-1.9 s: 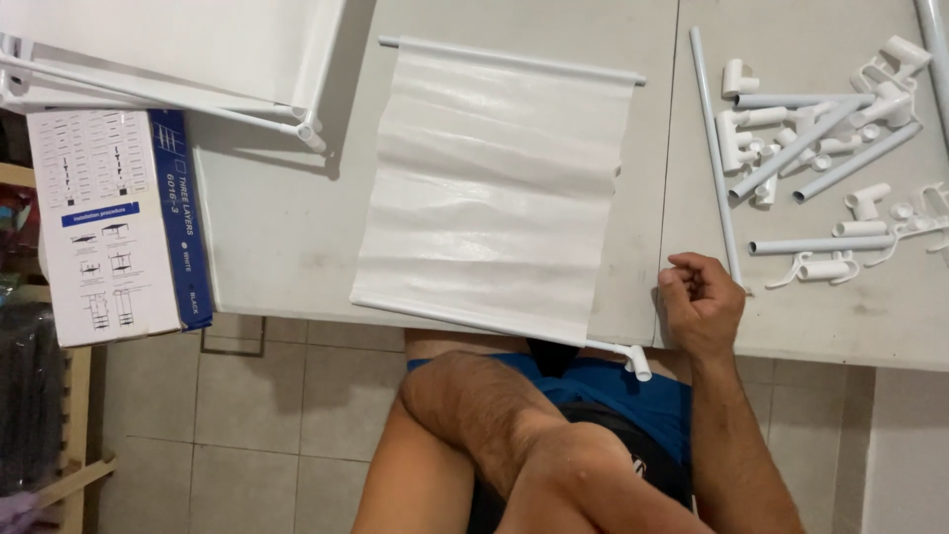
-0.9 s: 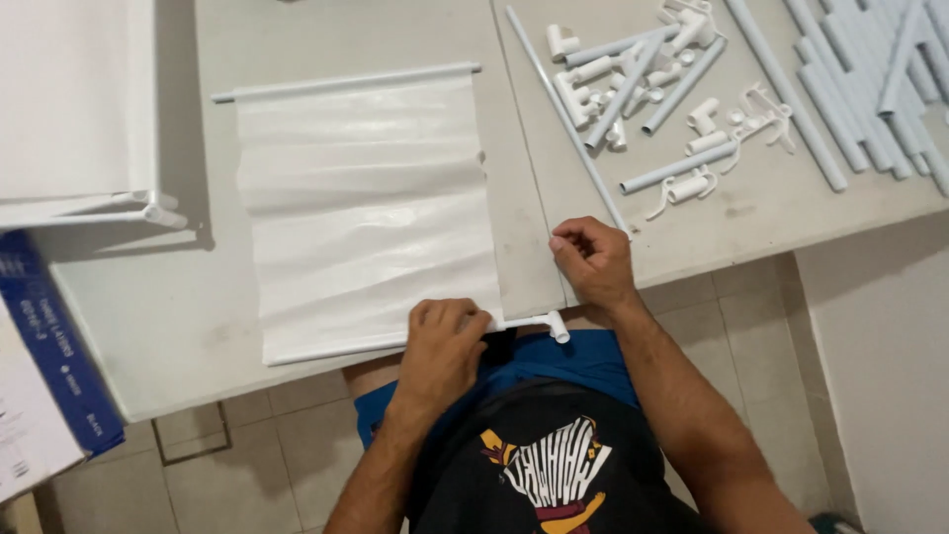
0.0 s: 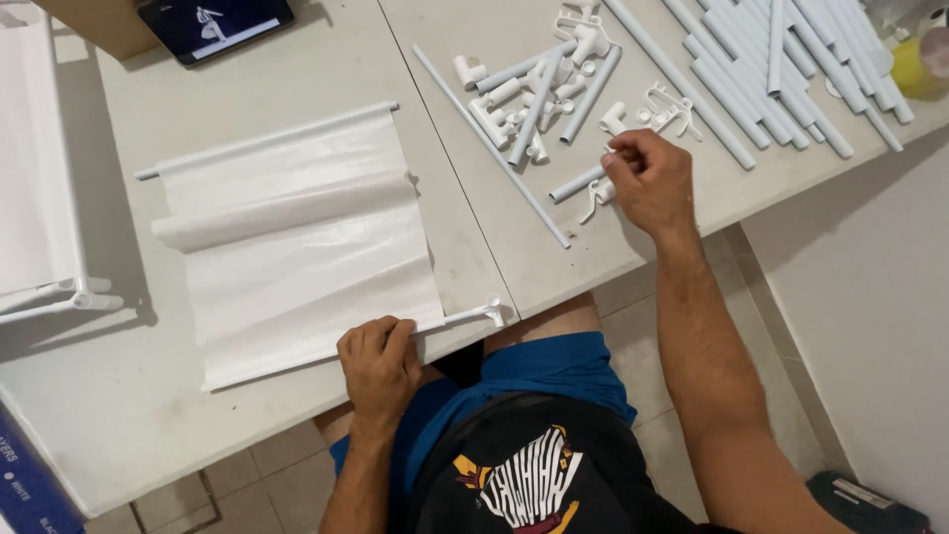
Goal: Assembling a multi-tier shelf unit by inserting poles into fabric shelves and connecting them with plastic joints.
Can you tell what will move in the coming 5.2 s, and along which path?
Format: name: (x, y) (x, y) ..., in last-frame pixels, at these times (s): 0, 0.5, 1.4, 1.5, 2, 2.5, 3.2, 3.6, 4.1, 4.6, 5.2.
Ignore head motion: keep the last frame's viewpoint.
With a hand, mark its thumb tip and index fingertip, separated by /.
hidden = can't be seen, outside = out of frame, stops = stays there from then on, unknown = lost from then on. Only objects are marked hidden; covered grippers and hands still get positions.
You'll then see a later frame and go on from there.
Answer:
white fabric shelf with side poles: (297, 245) (298, 243) (294, 243) (295, 244) (297, 244) (298, 242) (298, 252) (272, 249) (272, 242) (263, 235) (259, 236)
white plastic corner joint: hidden hidden hidden hidden (610, 67) (523, 209) (432, 105) (429, 93) (423, 102) (423, 109) (434, 95)
short grey tube: (534, 110) (560, 123) (642, 86) (651, 82) stops
short grey tube: (590, 93) (612, 60) (622, 104) stops
left hand: (407, 332)/(412, 329) (405, 333)/(411, 321) (406, 333)/(410, 322) (404, 334)/(411, 323) (401, 339)/(408, 321) (418, 325)/(411, 316) (354, 128)/(360, 125) (364, 114)/(356, 113) (343, 122)/(358, 117) (345, 103)/(356, 107) (347, 101)/(351, 118)
right hand: (606, 156)/(610, 145) (551, 122)/(550, 114) (629, 83)/(627, 62) (613, 89)/(612, 60) (610, 79)/(601, 58) (513, 222)/(507, 195) (414, 110)/(411, 97) (405, 82)/(407, 84) (411, 111)/(394, 91) (379, 95)/(385, 95) (413, 69)/(399, 74)

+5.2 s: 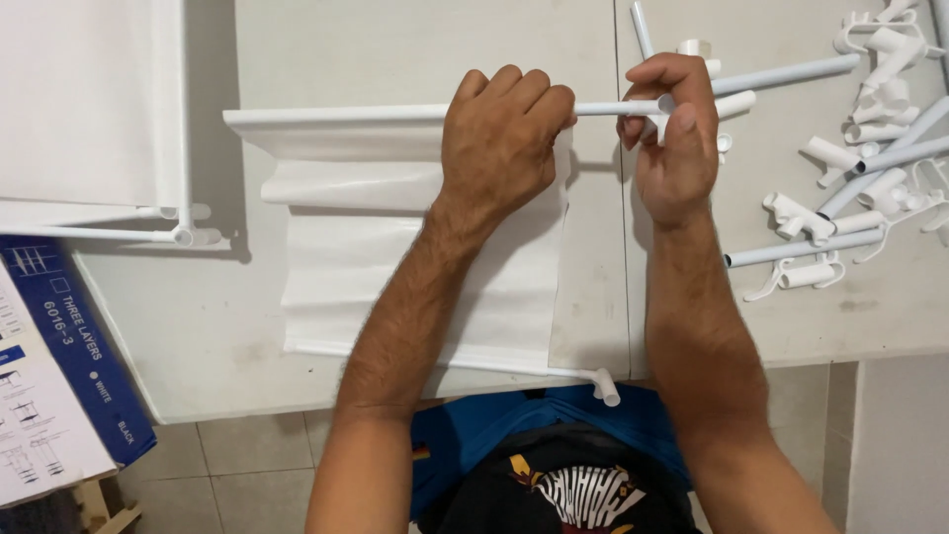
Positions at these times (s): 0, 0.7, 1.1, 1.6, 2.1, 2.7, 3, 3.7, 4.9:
white fabric shelf with side poles: (393, 237) (390, 235) (396, 236) (445, 240) (413, 238) (449, 308) (499, 311) (537, 300) (580, 351)
long thin pole: (645, 37) (645, 37) (645, 37) (645, 37) (679, 155) (721, 179) (638, 219) (726, 166) outside
white plastic corner joint: (657, 111) (653, 132) (629, 132) (625, 119) (615, 172) (551, 115) (493, 77) (382, 54) hidden
left hand: (551, 98)/(548, 121) (551, 116)/(553, 139) (562, 119)/(568, 136) (516, 91)/(532, 68) (397, 371)/(397, 342) (514, 404)/(526, 360) (603, 392)/(607, 339) (375, 311)/(359, 274) (184, 424)/outside
right hand: (683, 108)/(634, 80) (626, 144)/(634, 118) (608, 137)/(611, 115) (608, 142)/(616, 95) (687, 277)/(701, 257) (731, 294)/(724, 262) (613, 334)/(634, 294) (682, 301)/(696, 267) outside

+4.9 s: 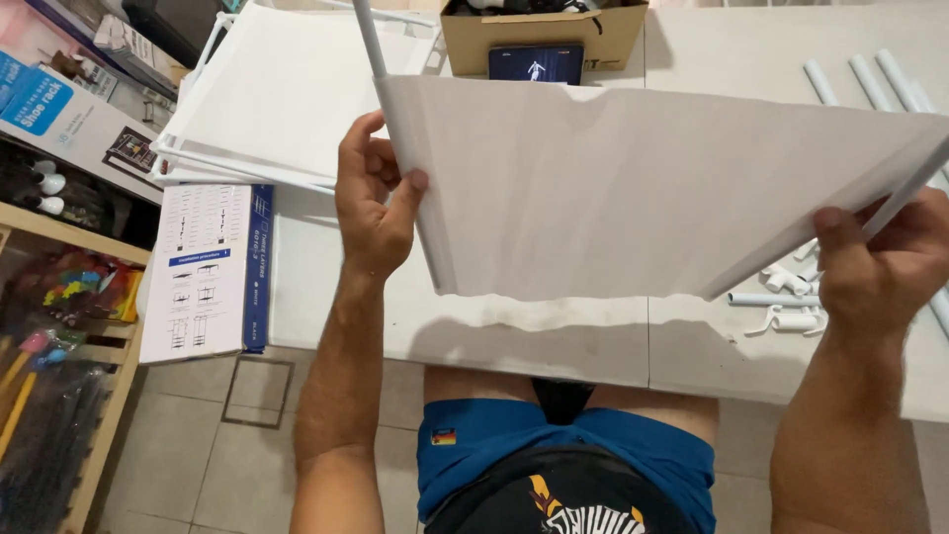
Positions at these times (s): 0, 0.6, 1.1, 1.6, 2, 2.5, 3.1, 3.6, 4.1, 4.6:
white fabric shelf with side poles: (608, 193) (631, 217) (626, 258) (611, 265) (598, 267) (568, 286) (576, 301) (558, 299) (554, 288) (552, 281)
long thin pole: (908, 190) outside outside (884, 190) (935, 135) (780, 96) (663, 175) (575, 184) (567, 171) (571, 161)
white plastic corner joint: hidden outside (270, 34) (298, 34) (328, 6) (406, 66) (473, 160) (475, 177) (484, 178) (488, 180)
left hand: (421, 171)/(383, 118) (403, 164)/(295, 49) (397, 199)/(234, 40) (408, 210)/(265, 19) (418, 184)/(247, 6) (434, 150)/(389, 56) (472, 176)/(469, 149) (464, 171)/(467, 158) (462, 165)/(475, 160) (460, 168)/(473, 164)
right hand: (822, 205)/(863, 222) (886, 194)/outside (874, 193)/outside (833, 199)/outside (825, 197)/outside (742, 211)/(806, 116) (700, 243)/(718, 186) (643, 202)/(634, 195) (628, 171)/(621, 172) (632, 146)/(631, 147)

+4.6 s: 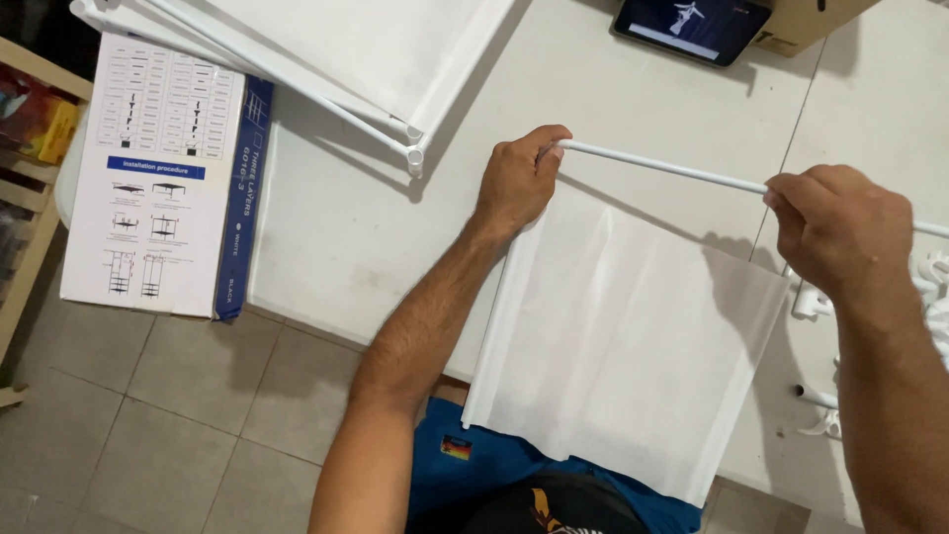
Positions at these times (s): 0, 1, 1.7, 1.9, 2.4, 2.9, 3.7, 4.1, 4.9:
white fabric shelf with side poles: (626, 338) (601, 323) (590, 334) (587, 334) (610, 348) (625, 354) (625, 359) (606, 364) (604, 388)
long thin pole: (682, 172) (657, 157) (643, 168) (644, 175) (672, 176) (682, 193) (693, 203) (663, 210) (650, 224)
white plastic corner joint: (558, 147) (526, 128) (515, 138) (514, 141) (525, 168) (534, 153) (537, 148) (520, 140) (538, 150)
left hand: (553, 149)/(570, 146) (522, 142)/(534, 113) (656, 194)/(676, 173) (671, 194)/(684, 186) (700, 186)/(691, 188) (710, 206)/(705, 209) (723, 218)/(709, 219) (697, 225)/(681, 230) (691, 243)/(679, 249)
right hand: (778, 190)/(774, 189) (899, 203)/(892, 203) (795, 214)/(790, 203) (823, 212)/(810, 204) (835, 217)/(814, 220) (868, 232)/(829, 222) (851, 252)/(817, 237) (817, 268)/(784, 268) (854, 271)/(768, 286)

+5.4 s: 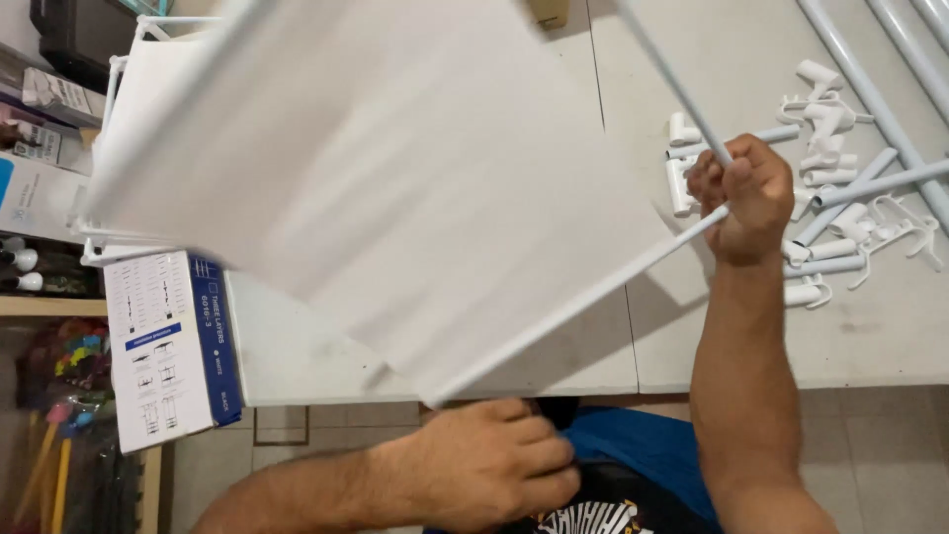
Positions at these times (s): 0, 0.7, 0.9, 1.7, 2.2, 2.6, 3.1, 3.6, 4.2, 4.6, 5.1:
white fabric shelf with side poles: (393, 178) (531, 135) (551, 176) (488, 152) (471, 164) (515, 335) (558, 339) (550, 345) (524, 339) (539, 336) (570, 333)
long thin pole: (667, 74) (540, 308) (512, 308) (498, 270) (497, 298) (504, 485) (537, 475) (545, 485) (512, 465) (508, 476) (538, 478)
white plastic corner joint: (432, 225) (702, 251) (654, 292) (620, 240) (635, 266) (658, 508) (694, 505) (684, 514) (643, 494) (631, 510) (659, 517)
white plastic corner joint: hidden hidden hidden hidden hidden hidden hidden (860, 123) (519, 259) stops
left hand: (560, 496)/(564, 478) (375, 292)/(388, 287) (373, 273)/(382, 277) (373, 276)/(367, 281) (357, 294)/(357, 292) (378, 388)/(371, 411) (421, 358)/(419, 369) (457, 235)/(445, 239) (423, 244)/(423, 230) (389, 443)/(391, 406) (424, 404)/(420, 398)
right hand: (738, 161)/(719, 172) (665, 276)/(688, 278) (743, 239)/(733, 226) (645, 202)/(660, 213) (641, 226)/(659, 228) (668, 396)/(676, 388) (784, 283)/(781, 281) (855, 134)/(857, 120) (535, 225)/(536, 218) (502, 271)/(504, 256) (496, 282)/(492, 264)

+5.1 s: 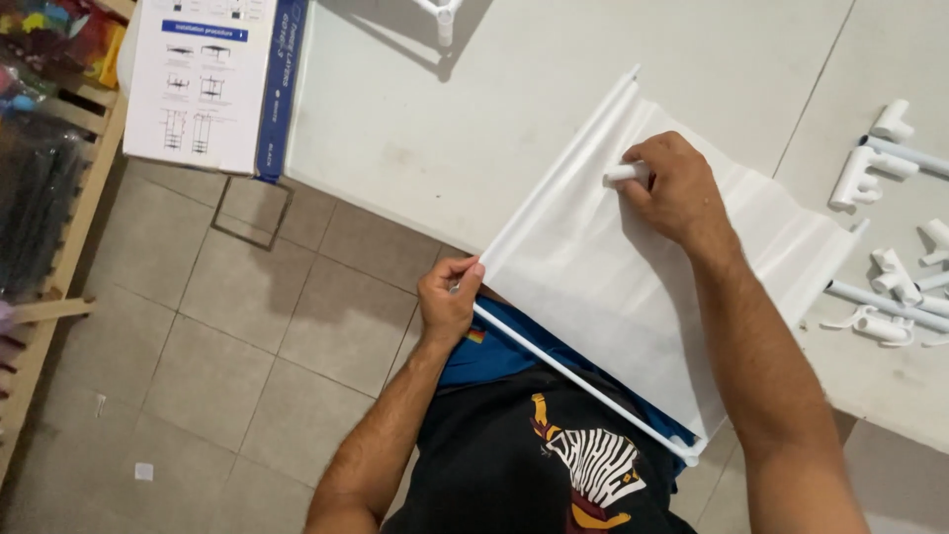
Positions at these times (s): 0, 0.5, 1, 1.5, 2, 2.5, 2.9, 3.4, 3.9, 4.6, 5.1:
white fabric shelf with side poles: (660, 267) (644, 268) (637, 254) (630, 228) (624, 228) (621, 228) (626, 233) (625, 242) (657, 264) (673, 282) (645, 273)
long thin pole: (578, 378) (576, 378) (571, 367) (570, 344) (561, 345) (559, 345) (552, 345) (558, 356) (577, 374) (610, 402) (573, 393)
white plastic corner joint: (688, 454) (695, 455) (690, 427) (687, 400) (677, 401) (675, 401) (676, 409) (677, 419) (703, 440) (762, 484) (676, 455)
white plastic corner joint: (629, 174) (723, 130) (712, 99) (676, 52) (679, 48) (655, 62) (647, 67) (641, 81) (638, 78) (627, 73) (613, 73)
left hand: (481, 265)/(478, 258) (551, 159)/(544, 149) (606, 108)/(600, 99) (622, 66)/(597, 87) (619, 66)/(591, 88) (616, 60)/(589, 87) (617, 65)/(588, 91) (623, 71)/(608, 105) (626, 86)/(627, 92) (622, 133)/(602, 106) (706, 271)/(727, 244)
right hand: (621, 181)/(627, 160) (712, 143)/(711, 120) (698, 104)/(718, 77) (673, 39)/(652, 25) (669, 52)/(665, 12) (656, 23)/(650, 42) (638, 26)/(641, 46) (633, 46)/(636, 64) outside (853, 347)/(858, 342) (769, 337)/(797, 314)

